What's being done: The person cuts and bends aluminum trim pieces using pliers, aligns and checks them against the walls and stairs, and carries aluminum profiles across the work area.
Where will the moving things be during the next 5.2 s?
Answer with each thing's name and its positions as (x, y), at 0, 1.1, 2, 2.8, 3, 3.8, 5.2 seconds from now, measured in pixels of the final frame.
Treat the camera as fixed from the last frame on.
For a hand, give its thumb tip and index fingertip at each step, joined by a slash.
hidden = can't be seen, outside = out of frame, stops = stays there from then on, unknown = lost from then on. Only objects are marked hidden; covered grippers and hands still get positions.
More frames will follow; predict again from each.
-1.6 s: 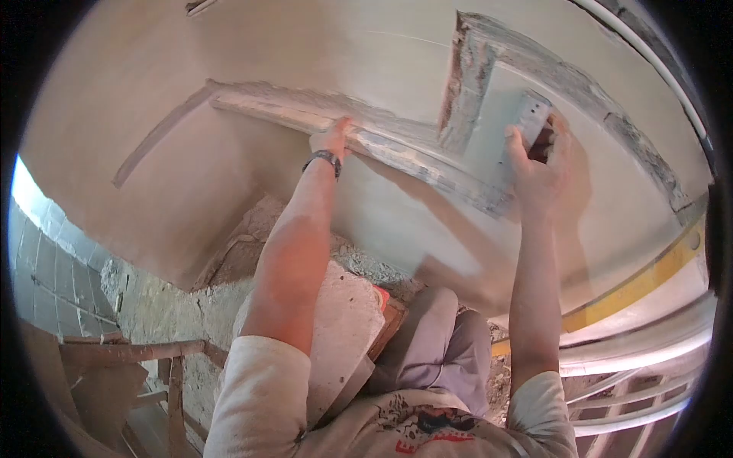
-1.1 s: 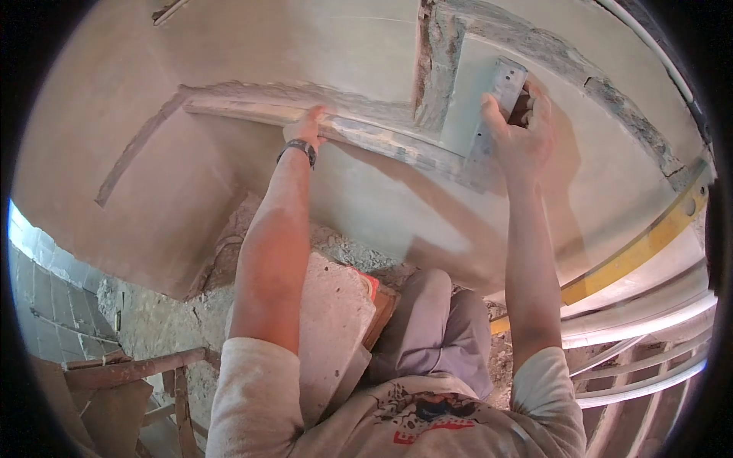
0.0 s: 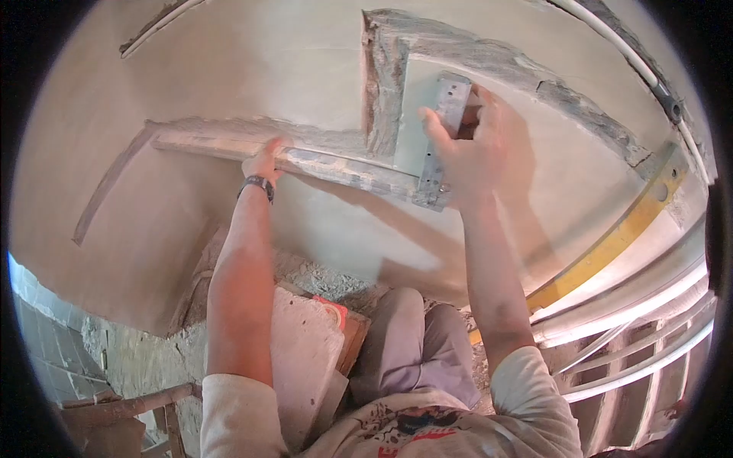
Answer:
L-shaped aluminum profile: (300, 161) (298, 160) (298, 161) (297, 162) (291, 163) (244, 123) hidden
left hand: (280, 136)/(267, 147) (279, 137)/(268, 146) (279, 136)/(267, 144) (278, 138)/(265, 146) (272, 137)/(265, 149) (165, 82)/(178, 103) unknown
right hand: (429, 115)/(471, 90) (432, 112)/(471, 101) (437, 117)/(474, 103) (433, 131)/(463, 118) (426, 154)/(451, 136) (643, 283)/(626, 217) unknown

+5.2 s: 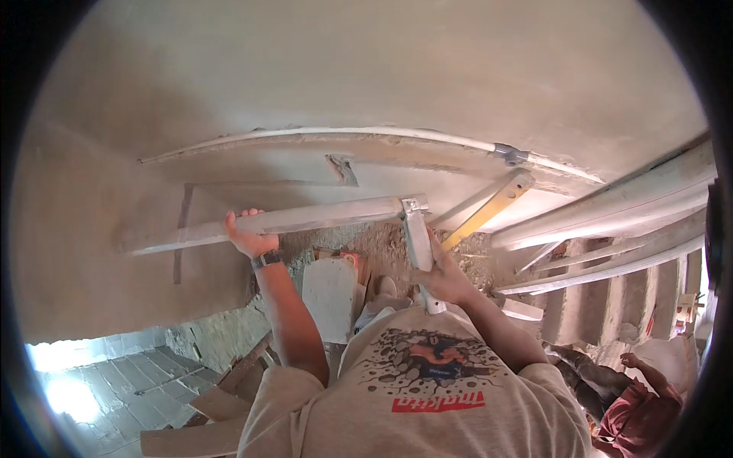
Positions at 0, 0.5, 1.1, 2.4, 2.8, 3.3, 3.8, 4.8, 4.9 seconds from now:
L-shaped aluminum profile: (286, 220) (258, 254) (274, 285) (306, 259) (321, 257) (463, 274) (604, 333) outside outside
left hand: (226, 212)/(238, 215) (243, 239)/(255, 238) (279, 280)/(290, 277) (341, 257)/(344, 260) (322, 252)/(322, 257) (480, 281)/(482, 263) (616, 389)/(627, 378) (575, 440)/(576, 439) (571, 437)/(572, 438)
right hand: (410, 275)/(425, 225) (407, 289)/(405, 286) (408, 297)/(411, 301) (433, 284)/(435, 295) (446, 294)/(444, 282) (521, 313)/(531, 306) (556, 358)/(549, 358) (606, 453)/(603, 455) (603, 451)/(600, 453)

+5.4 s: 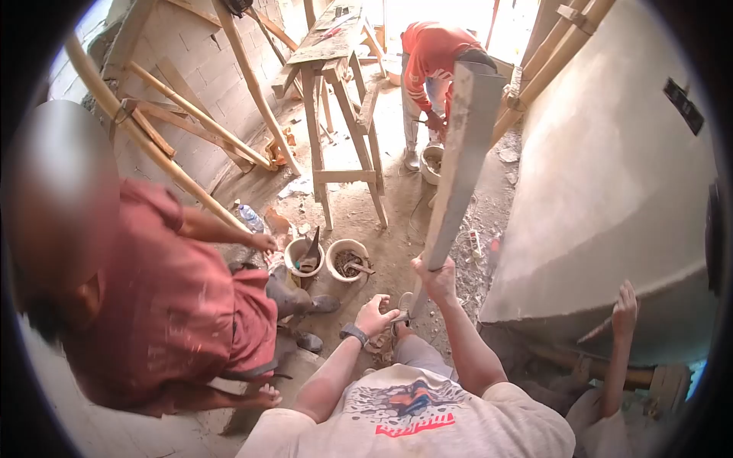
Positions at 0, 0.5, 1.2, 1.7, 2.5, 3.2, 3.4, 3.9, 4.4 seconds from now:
L-shaped aluminum profile: (443, 229) (469, 148) (419, 96) (399, 66) (401, 28) (420, 10) (421, 8) (411, 4) (408, 3)
left hand: (398, 312)/(386, 297) (443, 187)/(432, 176) (419, 96)/(414, 91) (403, 69)/(397, 66) (401, 33)/(398, 29) (420, 6)/(420, 5) (422, 4)/(421, 3) (416, 2)/(414, 2) (411, 5)/(410, 4)
right hand: (414, 263)/(423, 262) (452, 160)/(457, 162) (421, 120)/(431, 119) (431, 93)/(434, 97) (406, 30)/(410, 29) (418, 25)/(423, 26) (420, 23)/(424, 24) (413, 12)/(416, 14) (418, 10)/(420, 14)

